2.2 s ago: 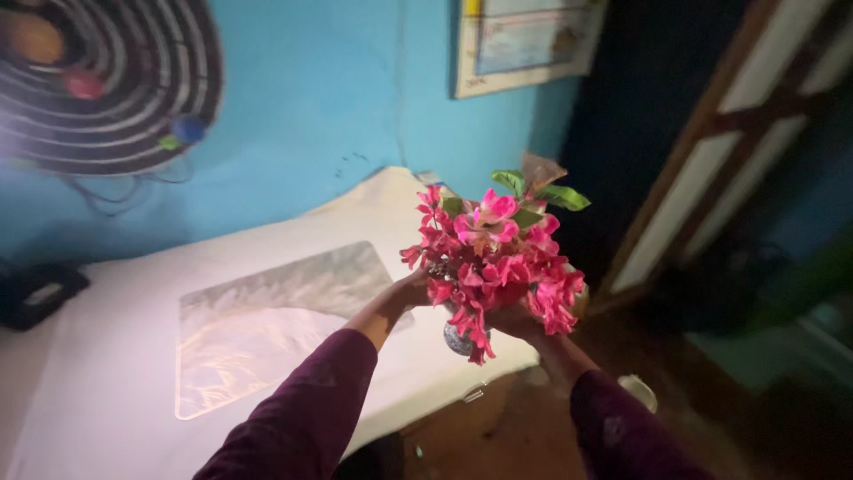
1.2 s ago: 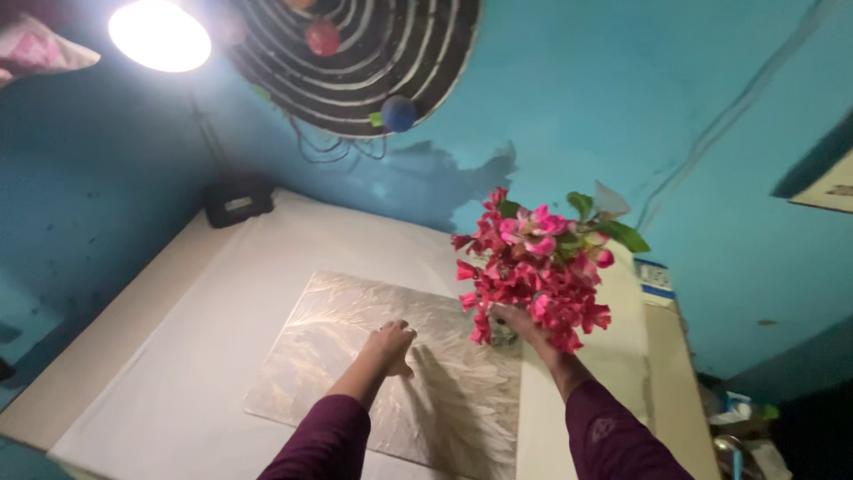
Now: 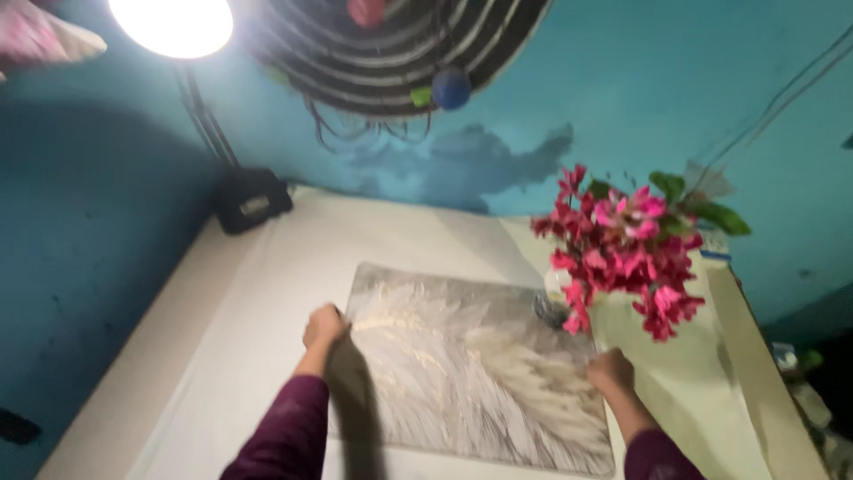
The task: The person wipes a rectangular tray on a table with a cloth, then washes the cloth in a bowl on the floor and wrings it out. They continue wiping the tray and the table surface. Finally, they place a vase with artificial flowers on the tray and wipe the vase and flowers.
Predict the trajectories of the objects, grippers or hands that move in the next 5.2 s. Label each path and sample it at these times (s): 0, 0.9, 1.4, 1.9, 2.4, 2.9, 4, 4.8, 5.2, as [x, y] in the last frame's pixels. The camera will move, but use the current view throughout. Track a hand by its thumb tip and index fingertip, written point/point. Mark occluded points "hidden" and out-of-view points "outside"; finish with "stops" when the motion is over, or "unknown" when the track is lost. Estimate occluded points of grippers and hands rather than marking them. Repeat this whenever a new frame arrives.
white vase with pink artificial flowers: [610, 264] [603, 274] [595, 276] [599, 273] [580, 263] [575, 249] stops
rectangular feather-patterned tray: [469, 371] [446, 352] stops
small white cloth: [818, 408] [818, 408] [818, 408] [818, 408] [818, 408] [818, 408] [805, 411] outside [746, 308]
left hand: [346, 320]/[341, 317] [565, 307]/[563, 275] [542, 265]/[546, 267] [538, 270]/[537, 273] [549, 298]/[544, 289] [788, 394]/[808, 375] outside outside [753, 311]/[719, 291]
right hand: [585, 358]/[604, 358] [573, 308]/[579, 304] [558, 310]/[573, 298] [555, 320]/[579, 298] [582, 355]/[610, 327] [810, 423]/[812, 412] [798, 424]/[793, 417] outside [801, 327]/[801, 296]

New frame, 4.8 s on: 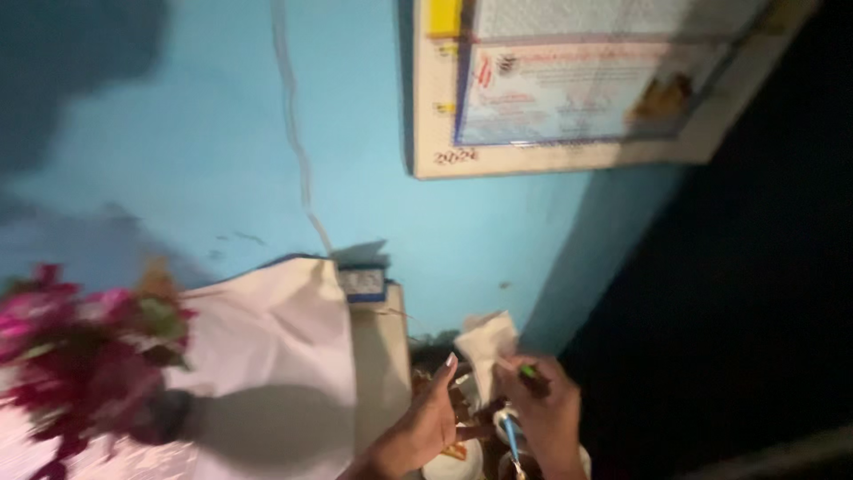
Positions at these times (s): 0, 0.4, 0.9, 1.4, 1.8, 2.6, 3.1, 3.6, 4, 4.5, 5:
white vase with pink artificial flowers: [96, 373] [96, 373] [96, 373] [104, 352] [166, 330] [191, 319] [190, 313] [176, 323] [156, 324] [143, 351] [117, 368]
small white cloth: [486, 349] [285, 390] [144, 459] [115, 417] [101, 386] [142, 357] [123, 372] [129, 365] [86, 403] [70, 427] [85, 446]
left hand: [452, 365]/[476, 370] [260, 400]/[261, 375] [141, 473]/outside [113, 436]/[114, 424] [96, 402]/[99, 383] [184, 390]/[161, 337] [178, 388]/[120, 354] [155, 404]/[177, 371] [134, 412]/[98, 375] [75, 432]/[98, 419] [102, 438]/[127, 420]
right hand: [507, 371]/[510, 361] [293, 409]/[304, 371] outside/[157, 459] [40, 431]/[15, 404] [118, 374]/[124, 357] [172, 368]/[164, 365] [181, 352]/[169, 347] [178, 372]/[160, 363] [165, 380]/[146, 364] [154, 408]/[140, 385] [77, 470]/[112, 429]

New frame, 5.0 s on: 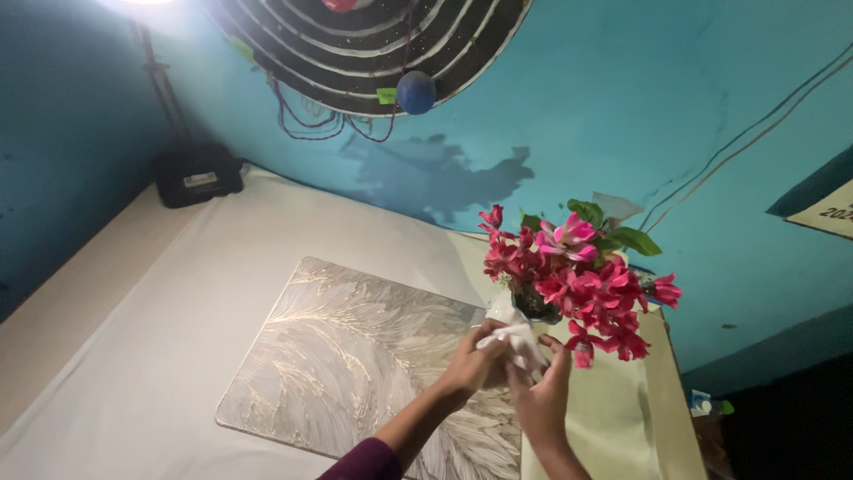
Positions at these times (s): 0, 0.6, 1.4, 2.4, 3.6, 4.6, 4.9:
white vase with pink artificial flowers: [566, 291] [571, 284] [453, 244] [363, 316] [381, 331] [382, 333] [435, 300]
small white cloth: [516, 341] [532, 339] hidden [425, 316] hidden [465, 332] [468, 339]
left hand: [502, 338]/[507, 330] [552, 319]/[528, 271] [448, 270]/[448, 254] [366, 328]/[371, 322] [370, 335]/[377, 329] [378, 348]/[386, 345] [409, 312]/[421, 307]
right hand: [508, 359]/[541, 337] [550, 329]/[560, 315] [473, 276]/[472, 265] [408, 284]/[417, 292] [421, 328]/[423, 312] [472, 330]/[466, 315] [512, 335]/[514, 337]

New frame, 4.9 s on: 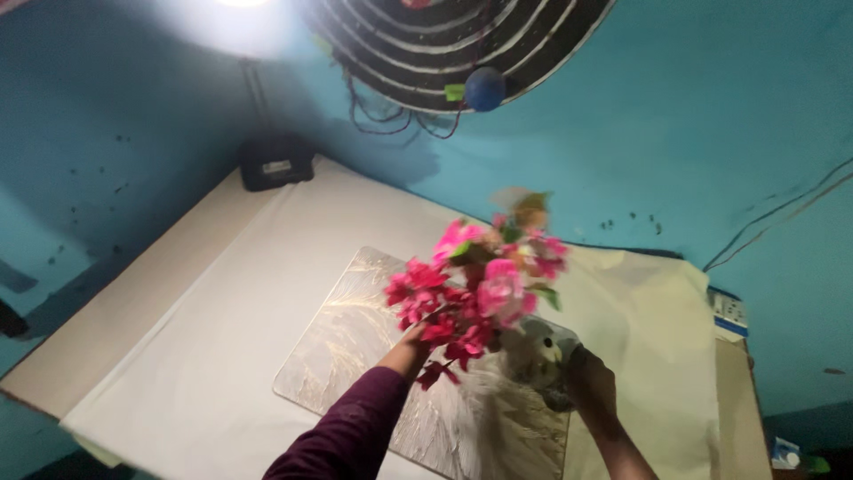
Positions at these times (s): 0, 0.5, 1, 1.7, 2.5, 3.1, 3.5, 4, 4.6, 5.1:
white vase with pink artificial flowers: [490, 307] [639, 320] [627, 320] [630, 321] [677, 326] [673, 330] [692, 320] [631, 305] [637, 305] [642, 330]
small white cloth: [521, 353] [525, 363] [529, 372] [546, 320] [610, 328] [560, 336] [614, 305] [566, 298] [581, 326] [594, 348]
left hand: [463, 314]/[476, 311] [605, 315]/[613, 301] [601, 301]/[616, 296] [538, 325]/[540, 310] [608, 338]/[601, 312] [559, 345]/[573, 341] [619, 306]/[612, 291] [564, 288]/[567, 299] [576, 316]/[574, 300] [576, 314]/[574, 317]
right hand: [572, 354]/[574, 356] [605, 375]/[601, 380] [550, 365]/[558, 352] [597, 371]/[625, 345] [649, 343]/[662, 323] [656, 357]/[654, 331] [644, 338]/[640, 318] [605, 335]/[610, 319] [616, 321]/[614, 307] [649, 334]/[632, 320]

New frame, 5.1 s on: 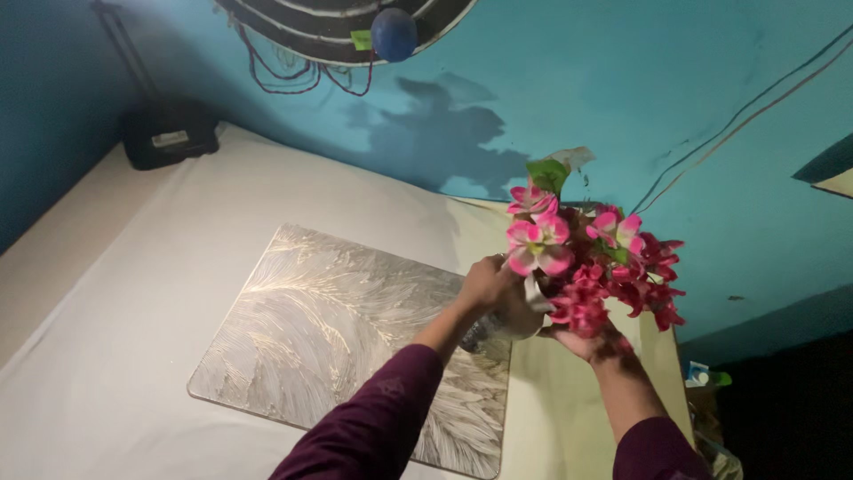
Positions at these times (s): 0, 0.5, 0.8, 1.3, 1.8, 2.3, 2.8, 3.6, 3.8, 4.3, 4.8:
white vase with pink artificial flowers: [576, 273] [570, 265] [569, 262] [567, 263] [557, 268] [524, 252] [526, 250] [587, 278] [556, 264] [552, 251] [580, 207]
small white cloth: [533, 293] [514, 297] [502, 298] [484, 301] hidden hidden hidden hidden hidden [469, 298] [463, 296]
left hand: [516, 263]/[514, 266] [527, 301]/[520, 276] [514, 268]/[508, 268] [482, 306]/[486, 318] [525, 276]/[518, 267] [503, 266]/[493, 259] [504, 247]/[494, 230] [497, 286]/[496, 304] [475, 301]/[481, 314] [471, 291]/[472, 313] [527, 326]/[548, 311]
right hand: [582, 275]/[567, 265] [575, 272]/[562, 259] [574, 275]/[561, 261] [576, 269]/[566, 254] [571, 250]/[560, 234] [558, 244]/[549, 228] [514, 315]/[522, 299] [559, 289]/[569, 290] [541, 288]/[554, 277] [540, 273]/[544, 251] [601, 234]/[547, 217]

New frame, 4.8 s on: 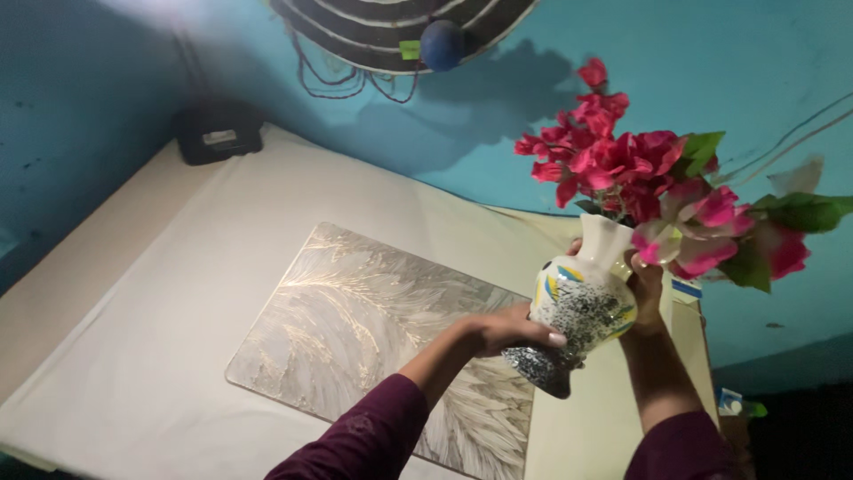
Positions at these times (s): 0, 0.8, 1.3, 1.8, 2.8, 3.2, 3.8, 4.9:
white vase with pink artificial flowers: [624, 224] [568, 249] [545, 254] [556, 249] [443, 220] [474, 223] [479, 222] [551, 246]
small white cloth: [492, 306] [482, 301] [485, 321] hidden hidden hidden hidden [477, 340]
left hand: [562, 342]/[583, 328] [492, 319]/[483, 297] [486, 315]/[503, 331] [572, 309]/[552, 278] [437, 265]/[448, 249] [463, 255]/[460, 236] [477, 256]/[470, 242] [533, 300]/[529, 270]
right hand: [646, 254]/[587, 232] [549, 263]/[574, 249] [521, 310]/[552, 301] [586, 305]/[601, 296] [464, 259]/[474, 232] [508, 292]/[509, 284] [469, 296]/[508, 258] [497, 330]/[496, 312]

